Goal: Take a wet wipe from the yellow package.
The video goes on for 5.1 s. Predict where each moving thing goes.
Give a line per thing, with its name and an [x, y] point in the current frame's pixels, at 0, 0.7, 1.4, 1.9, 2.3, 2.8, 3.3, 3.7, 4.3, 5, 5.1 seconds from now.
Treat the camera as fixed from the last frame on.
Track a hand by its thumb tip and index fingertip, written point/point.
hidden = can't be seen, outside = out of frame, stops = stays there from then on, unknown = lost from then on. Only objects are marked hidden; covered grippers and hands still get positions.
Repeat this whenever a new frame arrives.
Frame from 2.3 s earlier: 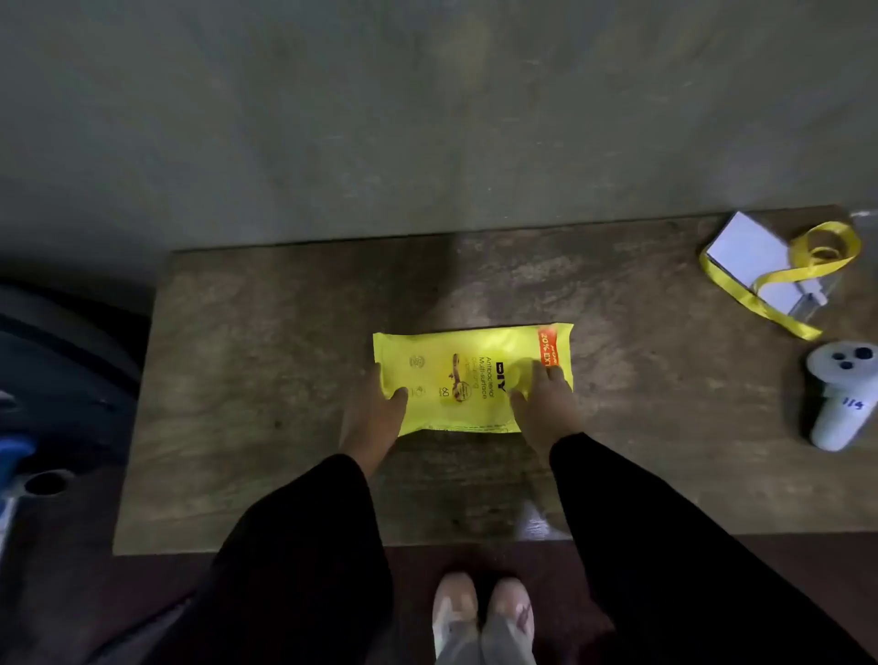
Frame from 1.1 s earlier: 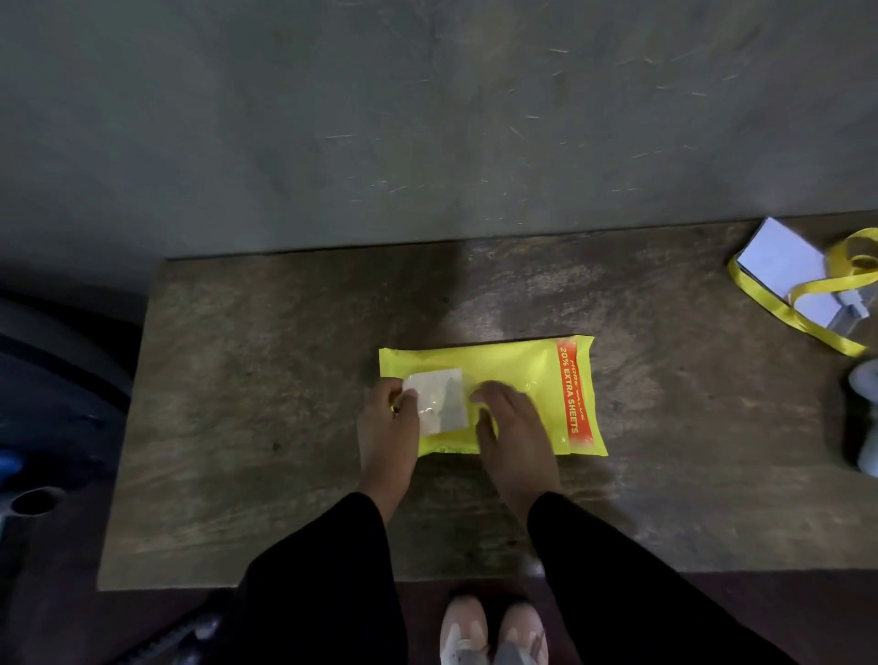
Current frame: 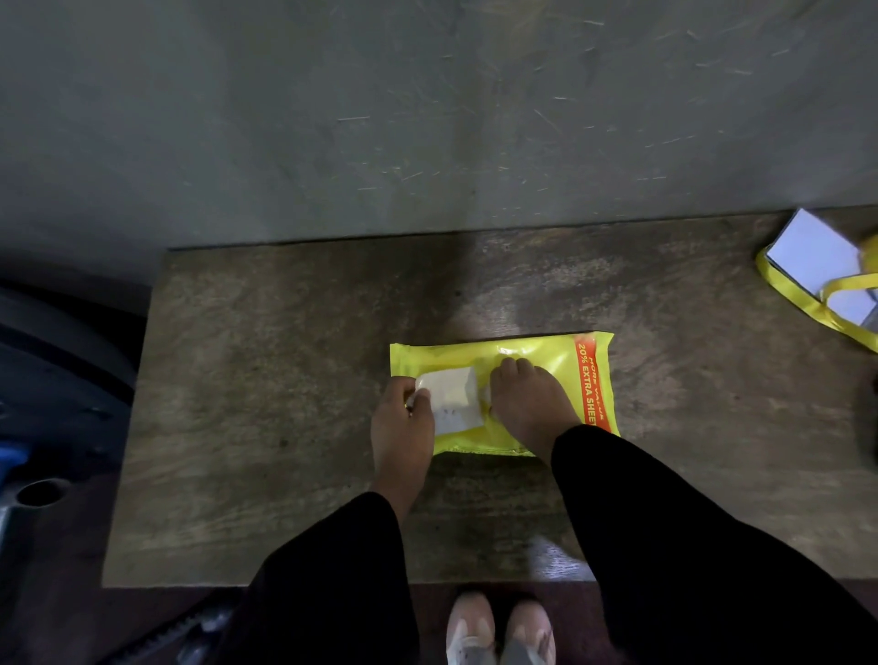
white wet wipe: hidden hidden hidden hidden [492, 392] [499, 385] [596, 316] [614, 396] [596, 435] [619, 458] [618, 458]
left hand: [418, 385]/[420, 387] [419, 387]/[418, 386] [423, 390]/[425, 390] [421, 390]/[421, 389] [420, 391]/[420, 389] [421, 393]/[421, 390] [423, 389]/[423, 386] [545, 419]/[538, 372] [491, 424]/[460, 367] [489, 429]/[457, 386] [489, 432]/[461, 393]
right hand: [503, 397]/[511, 409] [510, 399]/[508, 408] [506, 406]/[509, 408] [520, 404]/[519, 414] [510, 399]/[516, 391] [513, 384]/[512, 387] [661, 305]/[645, 318] [641, 416]/[620, 377] [526, 430]/[513, 378] [555, 437]/[557, 390] [556, 437]/[557, 392]

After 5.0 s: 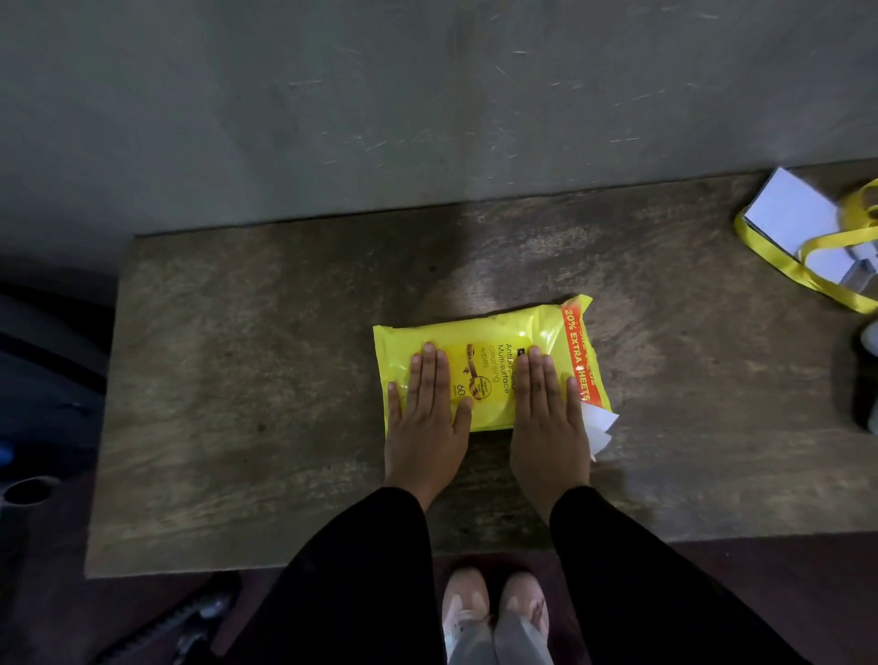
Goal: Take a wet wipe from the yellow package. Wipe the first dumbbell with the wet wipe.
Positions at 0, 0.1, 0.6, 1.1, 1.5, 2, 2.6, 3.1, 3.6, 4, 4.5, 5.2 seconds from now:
yellow wet wipe package: [490, 372] [489, 371] [486, 373] [488, 371] [488, 377] [534, 388] [534, 388] hidden hidden hidden hidden hidden
white wet wipe: [597, 426] [596, 427] [595, 428] [610, 426] [674, 488] outside outside outside outside outside outside outside
left hand: [466, 404]/[434, 363] [466, 407]/[439, 370] [469, 404]/[436, 346] [470, 387]/[445, 335] [575, 396]/[562, 362] outside outside outside outside/[733, 663] outside outside/[715, 663] outside/[717, 658]
right hand: [533, 409]/[535, 362] [534, 408]/[535, 364] [524, 408]/[523, 364] [538, 406]/[537, 349] [721, 496]/[712, 461] outside outside outside outside outside outside outside

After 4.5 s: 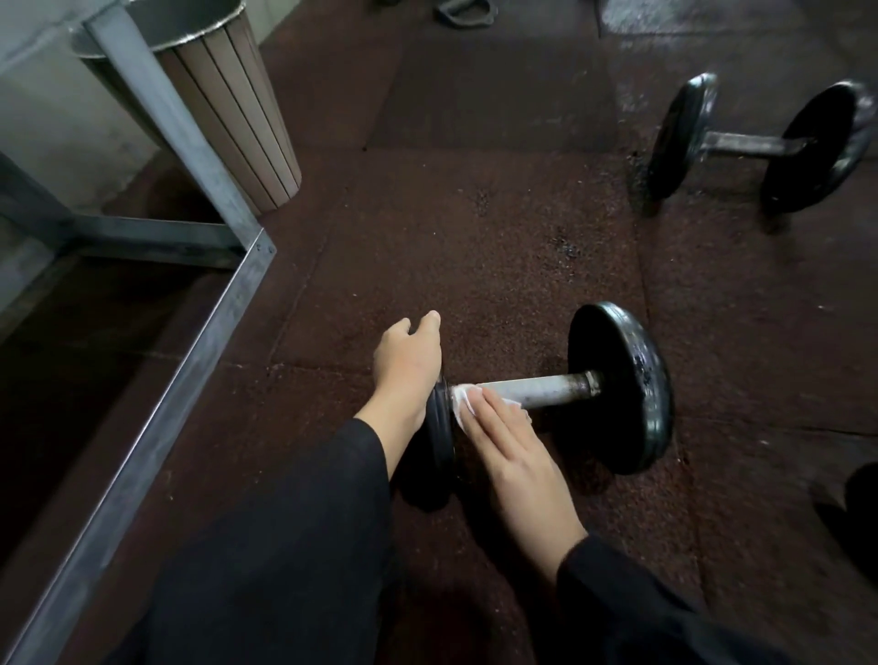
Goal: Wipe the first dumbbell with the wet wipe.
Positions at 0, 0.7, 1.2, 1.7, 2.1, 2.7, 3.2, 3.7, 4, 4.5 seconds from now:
white wet wipe: [473, 403] [466, 388] [487, 377] [474, 390] [507, 399] [477, 381] [501, 375] [524, 372] stops
left hand: [435, 309]/[406, 335] [432, 309]/[406, 332] [434, 310]/[404, 334] [434, 309]/[405, 332] [432, 309]/[441, 346] [432, 306]/[437, 335] [430, 304]/[428, 340] [434, 305]/[437, 339] [432, 305]/[429, 335] [433, 301]/[434, 323]
right hand: [481, 444]/[463, 404] [479, 382]/[458, 370] [496, 378]/[484, 375] [481, 428]/[465, 383] [514, 439]/[497, 391] [501, 409]/[474, 396] [518, 410]/[503, 404] [543, 403]/[526, 388] [552, 391]/[534, 393] [545, 395]/[526, 361]

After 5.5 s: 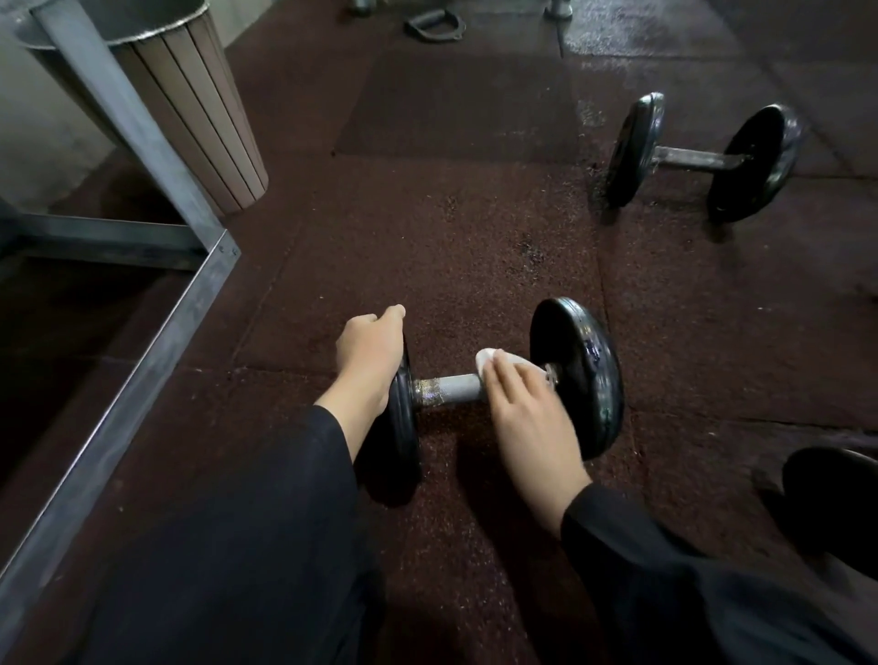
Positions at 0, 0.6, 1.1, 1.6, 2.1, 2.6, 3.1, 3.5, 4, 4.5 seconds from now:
white wet wipe: [497, 363] [519, 357] [485, 365] [451, 373] [417, 381] [419, 384] [436, 382] [454, 397] [443, 379] [452, 380]
right hand: [509, 401]/[502, 370] [511, 366]/[521, 351] [508, 368]/[518, 351] [518, 363]/[515, 355] [430, 385]/[411, 364] [435, 385]/[417, 379] [433, 412]/[421, 383] [453, 438]/[431, 386] [443, 415]/[422, 397] [452, 423]/[440, 414]

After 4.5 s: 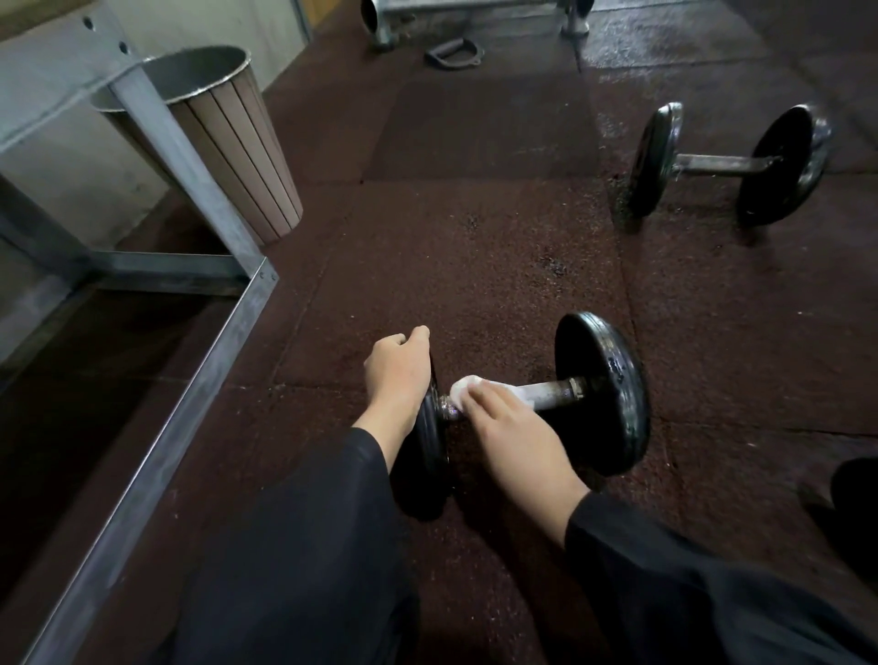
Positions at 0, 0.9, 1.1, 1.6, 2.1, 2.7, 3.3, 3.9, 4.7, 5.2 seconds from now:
white wet wipe: [476, 392] [501, 397] [485, 402] [509, 400] [538, 383] [543, 375] [543, 379] [550, 411] [473, 359] [459, 379]
black dumbbell with steel handle: [513, 399] [515, 400] [514, 399] [513, 400] [512, 401] [512, 400] [511, 402] [515, 448] [507, 388] [507, 383]
left hand: [419, 325]/[427, 349] [421, 324]/[427, 346] [420, 324]/[429, 346] [420, 326]/[409, 357] [419, 325]/[408, 357] [422, 322]/[428, 346] [460, 397]/[368, 360] [444, 445]/[402, 420] [415, 342]/[393, 335] [409, 337]/[397, 335]
right hand: [477, 434]/[466, 426] [508, 448]/[478, 408] [491, 455]/[461, 417] [513, 448]/[490, 411] [543, 419]/[545, 421] [550, 395]/[559, 390] [552, 457]/[568, 432] [556, 420]/[560, 387] [490, 366]/[467, 350] [459, 390]/[435, 369]

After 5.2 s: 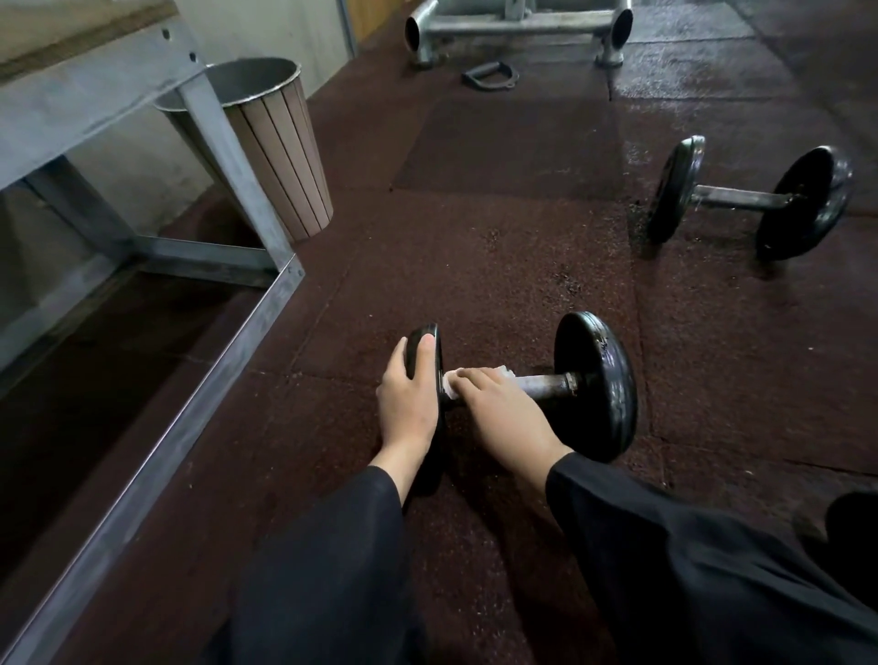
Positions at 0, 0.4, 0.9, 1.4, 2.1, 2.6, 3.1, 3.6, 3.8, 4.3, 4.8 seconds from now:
white wet wipe: [466, 380] [471, 378] [480, 384] [529, 375] [505, 371] [503, 379] [541, 385] [538, 374] [543, 368] stops
right hand: [465, 390]/[445, 369] [468, 395]/[442, 372] [479, 426]/[456, 399] [523, 420]/[505, 394] [473, 382]/[462, 375] [511, 428]/[486, 402] [543, 434]/[522, 386] [536, 392]/[527, 364] [556, 393]/[573, 394] [536, 365]/[531, 363] [567, 392]/[561, 392]

